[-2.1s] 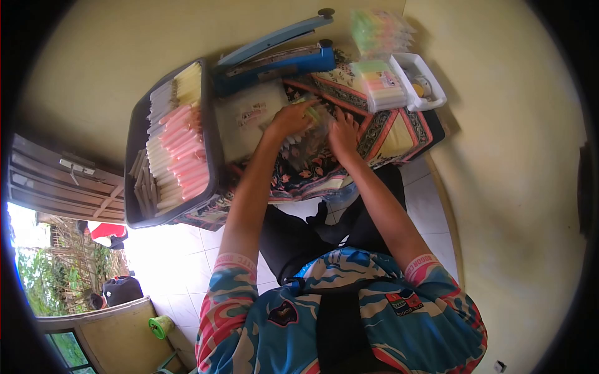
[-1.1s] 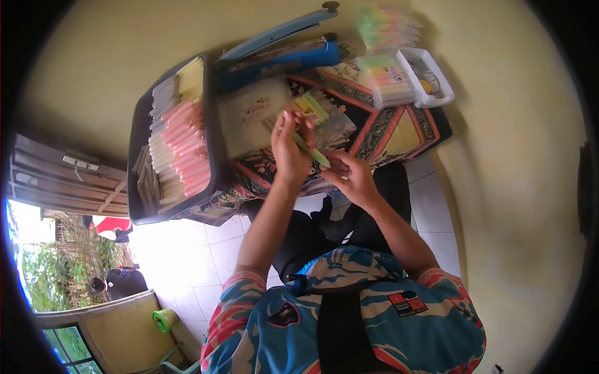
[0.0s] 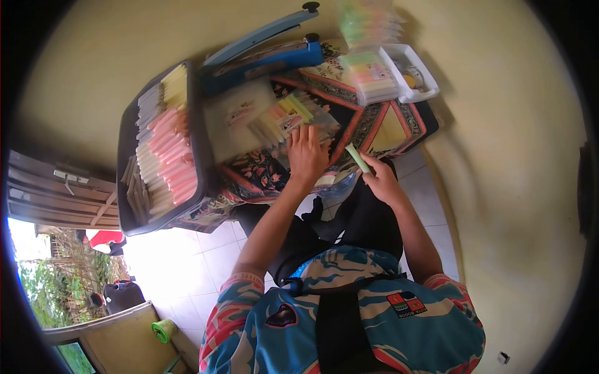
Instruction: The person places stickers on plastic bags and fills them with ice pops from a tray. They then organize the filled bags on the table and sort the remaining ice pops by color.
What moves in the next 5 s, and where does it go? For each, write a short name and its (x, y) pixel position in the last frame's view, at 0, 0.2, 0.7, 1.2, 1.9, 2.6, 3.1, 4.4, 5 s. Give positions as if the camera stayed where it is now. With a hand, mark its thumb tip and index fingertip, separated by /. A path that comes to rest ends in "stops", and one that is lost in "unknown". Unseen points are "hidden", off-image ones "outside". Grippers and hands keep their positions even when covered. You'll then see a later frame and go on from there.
clear labeled bag of assorted ice pops: (294, 122) (293, 121) (289, 122) (288, 121) (287, 122) (288, 121) (288, 120) (286, 123) (295, 136)
single green ice pop: (358, 159) (352, 154) (322, 126) (318, 119) (315, 113) (311, 108) (311, 107) (310, 108) (317, 116)
left hand: (326, 142)/(318, 130) (320, 137)/(315, 131) (319, 126)/(314, 126) (317, 128)/(312, 126) (318, 130)/(315, 127) (323, 129)/(322, 124) (323, 130)/(322, 125) (306, 148)/(309, 126) (280, 172)/(283, 165)
right hand: (363, 171)/(360, 152) (357, 166)/(359, 154) (329, 144)/(325, 133) (330, 139)/(328, 129) (330, 133)/(330, 123) (329, 131)/(330, 124) (325, 127)/(327, 118) (334, 129)/(330, 122) (346, 151)/(340, 145)

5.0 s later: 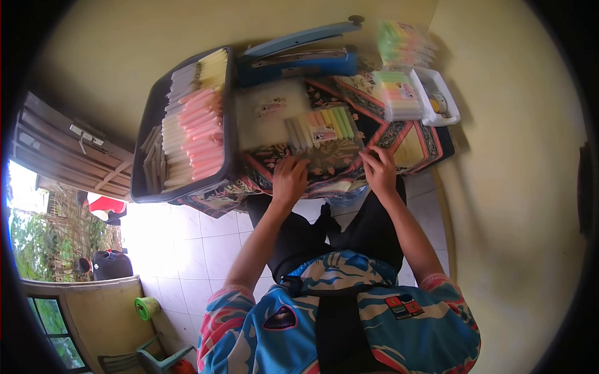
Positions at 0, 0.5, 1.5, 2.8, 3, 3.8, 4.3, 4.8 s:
left hand: (303, 168)/(307, 162) (308, 160)/(308, 151) (310, 148)/(308, 144) (315, 147)/(312, 140) (314, 146)/(311, 140) (321, 151)/(326, 134) (326, 151)/(325, 128) (359, 152)/(361, 129)
right hand: (368, 160)/(363, 153) (354, 136)/(352, 128) (321, 147)/(318, 139) (345, 141)/(344, 130) (345, 140)/(343, 130) (347, 141)/(343, 133) (345, 141)/(345, 124) (352, 109)/(353, 106)

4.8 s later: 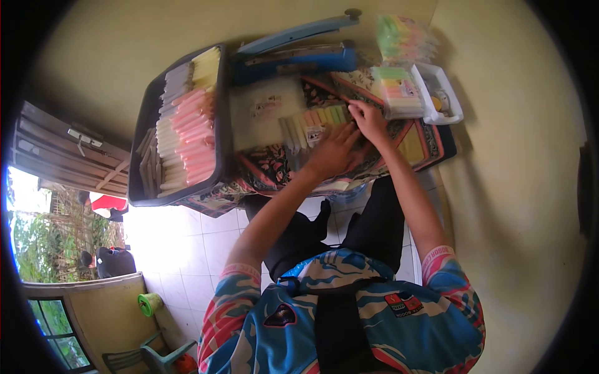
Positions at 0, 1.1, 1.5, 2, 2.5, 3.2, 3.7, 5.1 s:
left hand: (356, 153)/(358, 129) (371, 163)/(366, 141) (374, 162)/(366, 140) (371, 165)/(365, 143) (322, 165)/(315, 145) (269, 182)/(275, 176) (148, 138)/(149, 130) (155, 146)/(157, 142)
right hand: (349, 108)/(351, 104) (343, 110)/(343, 106) (344, 111)/(345, 108) (340, 112)/(343, 108) (352, 126)/(354, 117) (372, 162)/(375, 162) (385, 164)/(385, 171) (189, 82)/(200, 86)

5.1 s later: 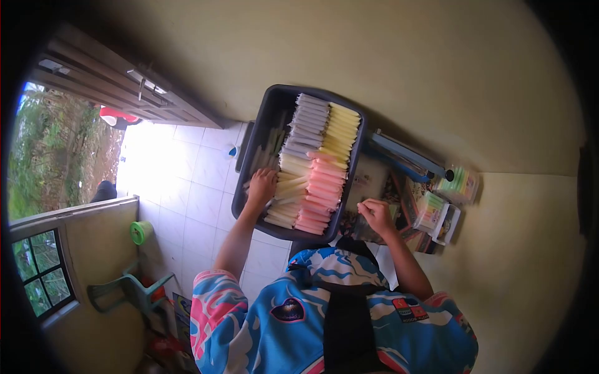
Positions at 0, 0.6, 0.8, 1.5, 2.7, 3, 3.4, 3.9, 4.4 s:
left hand: (275, 178)/(275, 172) (270, 176)/(271, 171) (269, 176)/(270, 171) (267, 172)/(268, 169) (262, 160)/(263, 158) (274, 137)/(276, 135) (281, 136)/(280, 135) (271, 137)/(270, 138) (271, 136)/(268, 136)
right hand: (359, 205)/(362, 209) (301, 178)/(299, 175) (280, 150)/(276, 142) (294, 152)/(289, 148) (337, 158)/(338, 157) (360, 216)/(361, 217) (374, 234)/(374, 234) (379, 249)/(379, 250) (380, 252)/(380, 252)

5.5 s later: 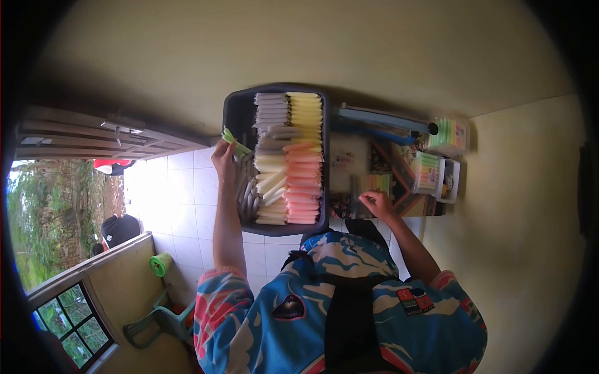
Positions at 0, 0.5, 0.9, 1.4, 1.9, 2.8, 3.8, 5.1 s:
pair of green ice pops: (237, 144) (243, 175) (312, 167) (353, 174) (383, 186) (380, 179) (371, 175) (383, 184)
left hand: (232, 143)/(232, 139) (241, 177)/(243, 174) (316, 177)/(314, 173) (290, 154)/(289, 141) (269, 149)/(272, 137) (264, 152)/(267, 146) (245, 211)/(229, 205) (274, 134)/(274, 125)
right hand: (360, 199)/(362, 198) (358, 200)/(358, 200) (311, 190)/(313, 168) (346, 179)/(343, 169) (377, 186)/(378, 182) (375, 178)/(376, 173) (365, 175)/(365, 169) (378, 183)/(381, 180)

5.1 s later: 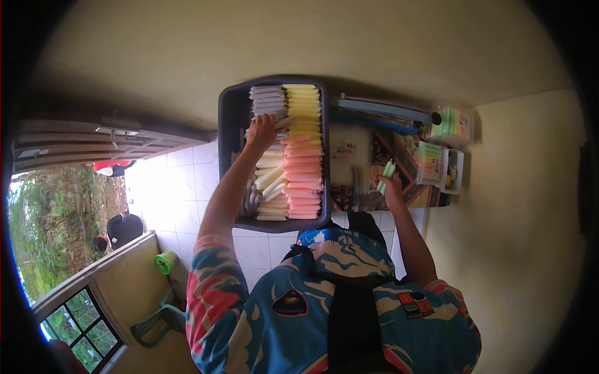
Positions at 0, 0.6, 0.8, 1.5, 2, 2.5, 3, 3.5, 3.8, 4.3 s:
pair of green ice pops: (386, 177) (384, 180) (387, 181) (392, 188) (393, 191) (396, 195) (393, 194) (394, 197) (397, 198) (393, 194)
small bunch of gray ice pops: (275, 123) (241, 116) (240, 110) hidden hidden hidden hidden hidden hidden hidden
bunch of gray ice pops: (269, 100) (269, 100) (269, 100) (270, 99) (243, 106) (247, 109) (244, 110) (244, 110) (244, 110) hidden
handful of gray ice pops: hidden (270, 125) (270, 125) (270, 125) (270, 125) (270, 125) (272, 122) (269, 125) (260, 121) (243, 122)
left hand: (271, 128)/(270, 119) (240, 126)/(232, 125) (244, 115)/(233, 111) (277, 115)/(269, 89) (251, 115)/(236, 108) (255, 109)/(252, 93) (273, 139)/(273, 104) (272, 138)/(269, 111) (262, 134)/(251, 117) (252, 131)/(236, 121)
right hand: (380, 176)/(383, 172) (379, 179)/(380, 174) (381, 180)/(383, 174) (386, 188)/(388, 182) (388, 190)/(390, 184) (392, 194)/(394, 187) (388, 193)/(390, 187) (389, 196)/(392, 190) (392, 196)/(395, 190) (388, 194)/(390, 188)

